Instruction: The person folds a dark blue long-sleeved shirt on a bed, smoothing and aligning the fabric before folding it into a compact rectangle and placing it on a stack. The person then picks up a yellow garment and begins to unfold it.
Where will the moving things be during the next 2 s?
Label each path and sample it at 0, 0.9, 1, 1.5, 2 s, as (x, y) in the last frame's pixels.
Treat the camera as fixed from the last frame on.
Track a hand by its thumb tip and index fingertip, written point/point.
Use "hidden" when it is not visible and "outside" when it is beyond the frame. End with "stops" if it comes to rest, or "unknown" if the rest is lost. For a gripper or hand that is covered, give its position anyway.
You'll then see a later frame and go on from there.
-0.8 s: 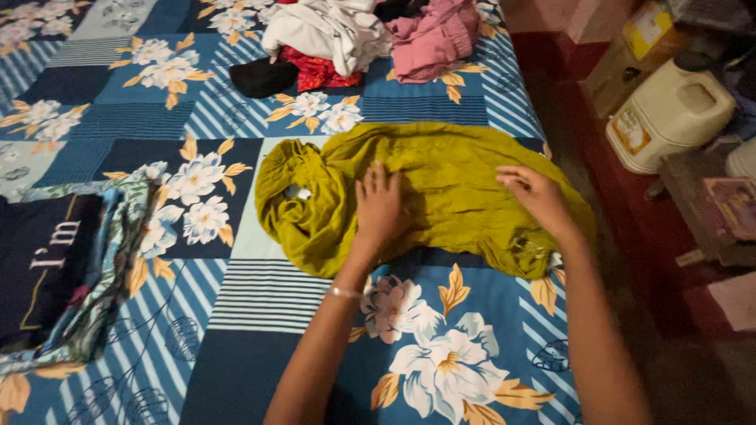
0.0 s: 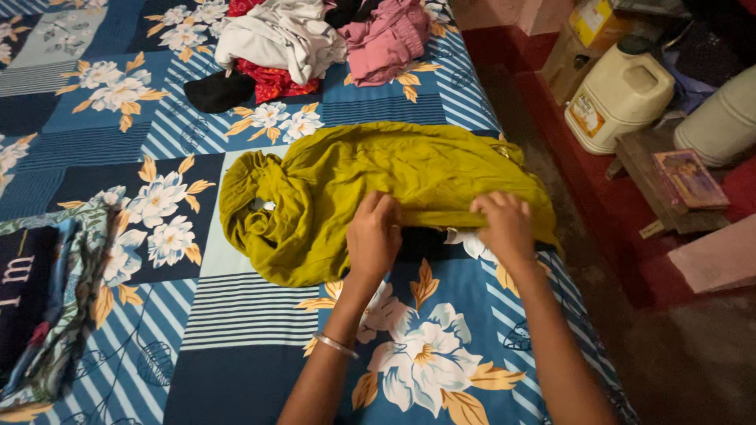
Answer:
left hand: (391, 222)/(395, 211) (400, 200)/(385, 197) (404, 203)/(392, 196) (421, 219)/(412, 203) (408, 208)/(394, 202)
right hand: (485, 227)/(474, 209) (461, 215)/(475, 200) (451, 223)/(462, 203) (544, 198)/(553, 191) (478, 218)/(484, 208)

